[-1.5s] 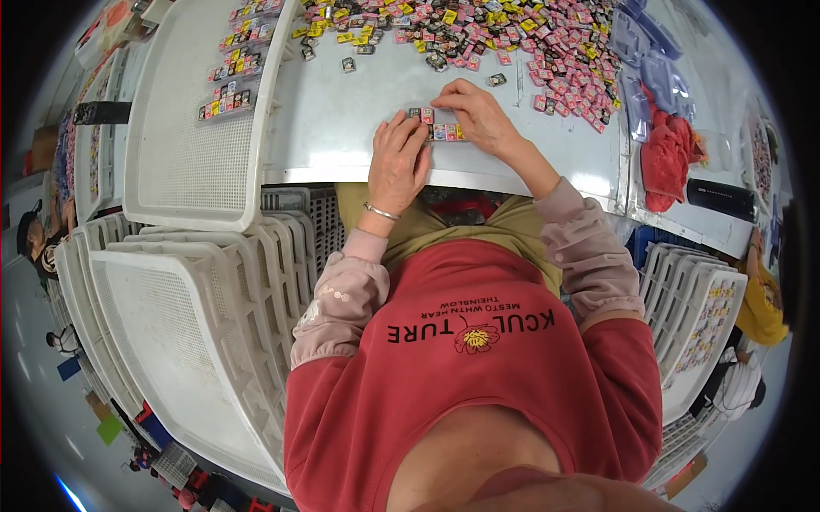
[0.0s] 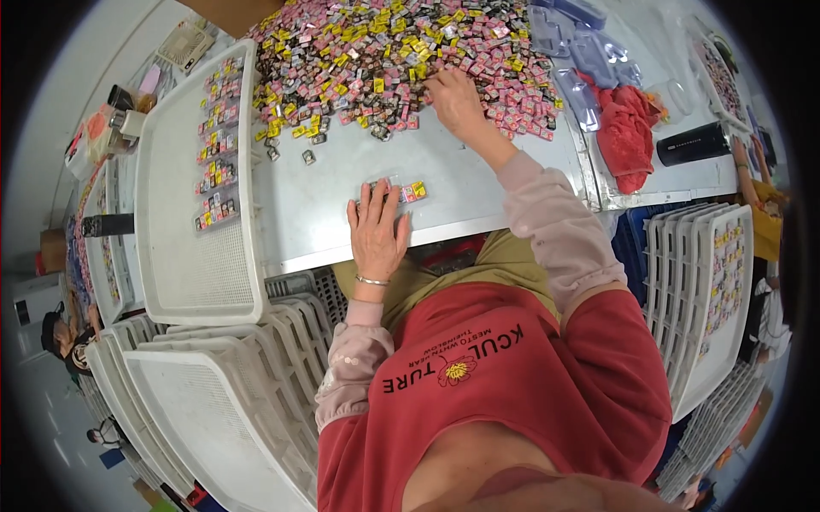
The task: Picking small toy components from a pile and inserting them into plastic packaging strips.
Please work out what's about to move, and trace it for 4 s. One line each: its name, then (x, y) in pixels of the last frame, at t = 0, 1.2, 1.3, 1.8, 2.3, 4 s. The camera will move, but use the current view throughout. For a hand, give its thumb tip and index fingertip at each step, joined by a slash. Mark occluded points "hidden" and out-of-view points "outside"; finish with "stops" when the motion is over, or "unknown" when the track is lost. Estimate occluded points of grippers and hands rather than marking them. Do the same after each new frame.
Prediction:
clear packaging strip with colorful toy pieces: (398, 193) (398, 193) (398, 193) (398, 193) (398, 193) (207, 256)
left hand: (404, 217)/(398, 187) (386, 211)/(379, 191) (396, 213)/(391, 191) (396, 213)/(392, 192) (373, 208)/(370, 190) (224, 238)/(212, 246)
right hand: (439, 91)/(431, 82) (401, 168)/(398, 162) (401, 171)/(400, 166) (406, 172)/(400, 168) (415, 163)/(398, 160) (434, 201)/(426, 197)

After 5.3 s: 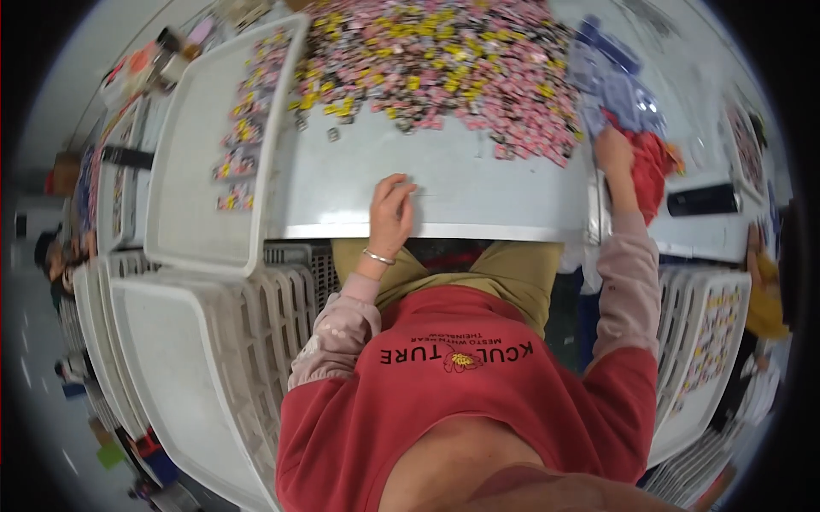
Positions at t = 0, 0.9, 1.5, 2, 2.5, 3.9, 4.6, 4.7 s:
black and white toy piece: (333, 133) (333, 133) (327, 150) hidden hidden (382, 180) stops
black toy piece: hidden hidden hidden hidden (393, 131) (371, 127) stops
left hand: (406, 194)/(414, 185) (355, 169)/(358, 159) (340, 146)/(337, 139) (411, 173)/(411, 166) (402, 183)/(400, 178) (369, 125)/(366, 120) (390, 193)/(383, 173) (390, 193)/(384, 173)
right hand: (610, 133)/(611, 135) (445, 184)/(439, 175) (439, 135)/(436, 127) (433, 164)/(432, 157) (421, 133)/(415, 124) (488, 157)/(495, 142) (502, 169)/(504, 152) (501, 169)/(503, 151)

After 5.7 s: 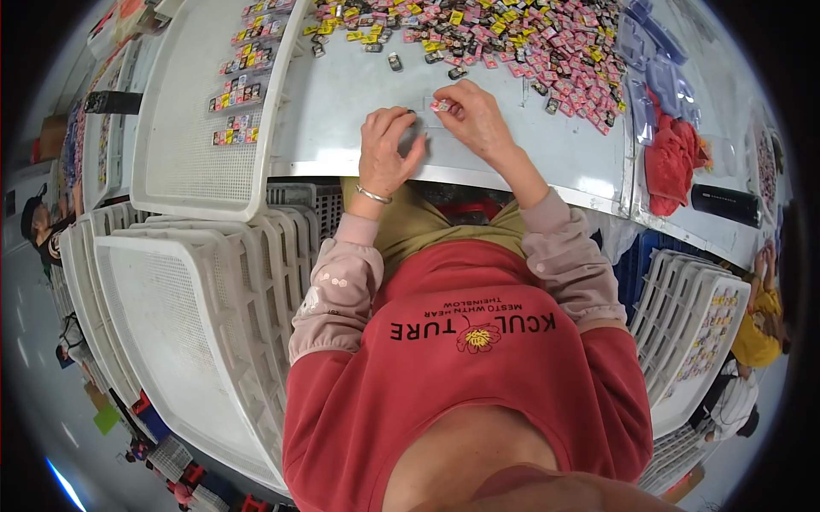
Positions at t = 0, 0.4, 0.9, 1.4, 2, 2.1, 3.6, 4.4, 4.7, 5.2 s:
pink toy piece: (441, 105) (436, 111) (434, 107) (423, 113) (426, 115) (416, 114) (427, 104) (417, 119) (424, 121) (424, 121)
right hand: (439, 109)/(439, 95) (434, 114)/(434, 102) (435, 109)/(438, 99) (433, 110)/(435, 106) (441, 108)/(437, 99) (430, 111)/(430, 104) (435, 103)/(433, 100) (426, 120)/(424, 113) (515, 76)/(516, 67) (522, 4)/outside

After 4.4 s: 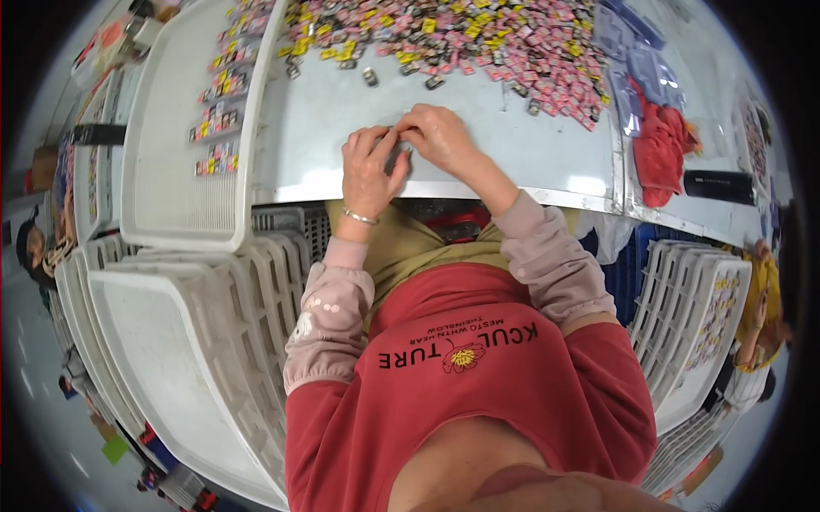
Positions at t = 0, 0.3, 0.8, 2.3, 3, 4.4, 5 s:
left hand: (404, 154)/(399, 133) (405, 154)/(402, 133) (406, 155)/(406, 135) (395, 154)/(397, 136) (409, 158)/(409, 135) (395, 152)/(397, 138) (415, 168)/(418, 148)
right hand: (408, 133)/(406, 126) (496, 80)/(497, 71) (498, 5)/outside (525, 50)/(518, 42) (520, 47)/(519, 37) (421, 121)/(415, 118) (438, 123)/(434, 117)

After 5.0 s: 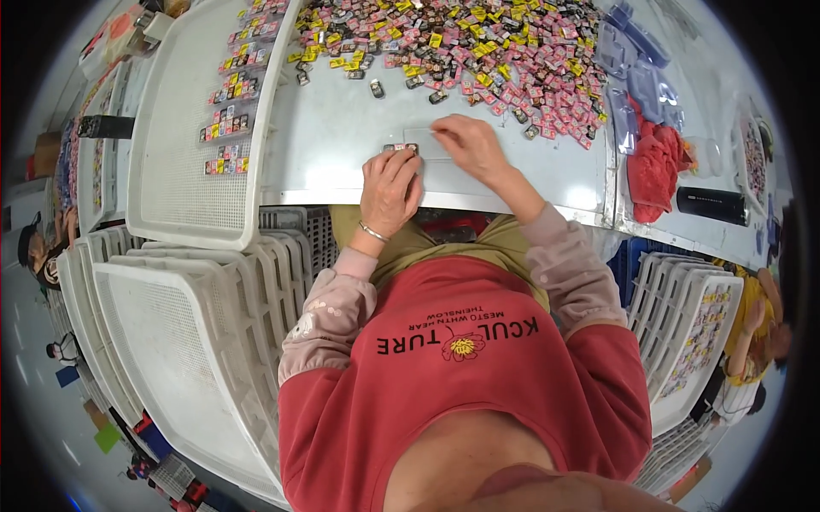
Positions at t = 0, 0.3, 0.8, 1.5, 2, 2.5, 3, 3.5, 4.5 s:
blue and white toy piece: hidden hidden hidden (449, 111) (436, 141) (434, 128) (439, 116) (439, 122) (445, 127)
right hand: (440, 135)/(436, 129) (506, 79)/(505, 73) (499, 78)/(494, 64) (454, 105)/(446, 102) (436, 130)/(429, 129) (442, 124)/(427, 118) (456, 114)/(446, 109) (461, 124)/(453, 115) (466, 131)/(449, 106)

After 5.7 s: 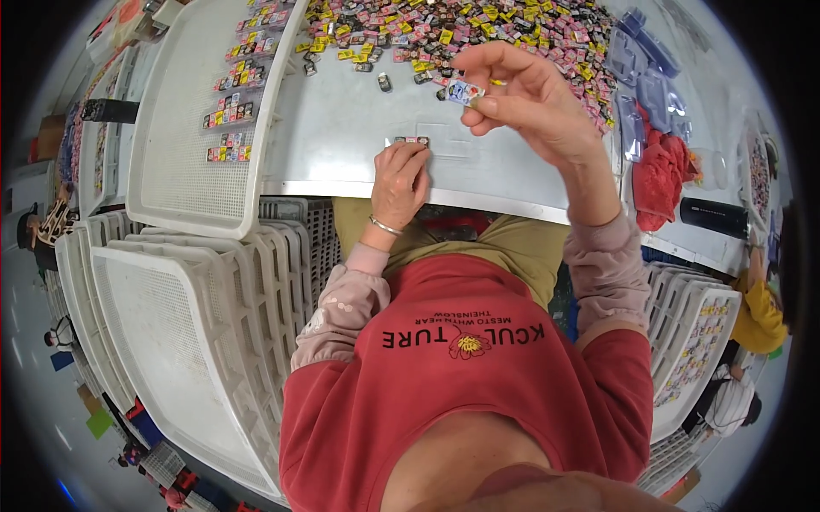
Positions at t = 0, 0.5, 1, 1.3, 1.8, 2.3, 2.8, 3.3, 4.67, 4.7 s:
blue and white toy piece: (464, 93) (455, 105) (454, 108) (454, 122) (437, 145) (429, 147) stops
left hand: (422, 166)/(428, 152) (422, 167)/(428, 152) (421, 169)/(428, 153) (411, 165)/(417, 150) (424, 170)/(431, 151) (418, 172)/(430, 149) (421, 167)/(419, 142) (356, 143)/(360, 127) (392, 164)/(390, 145) (394, 161)/(391, 142)
right hand: (479, 103)/(448, 69) (455, 126)/(448, 82) (453, 132)/(449, 88) (455, 133)/(450, 109) (441, 160)/(440, 133) (516, 107)/(519, 91) (536, 29)/(539, 20) (540, 38)/(542, 36) (550, 64)/(548, 52) (545, 63)/(543, 52)

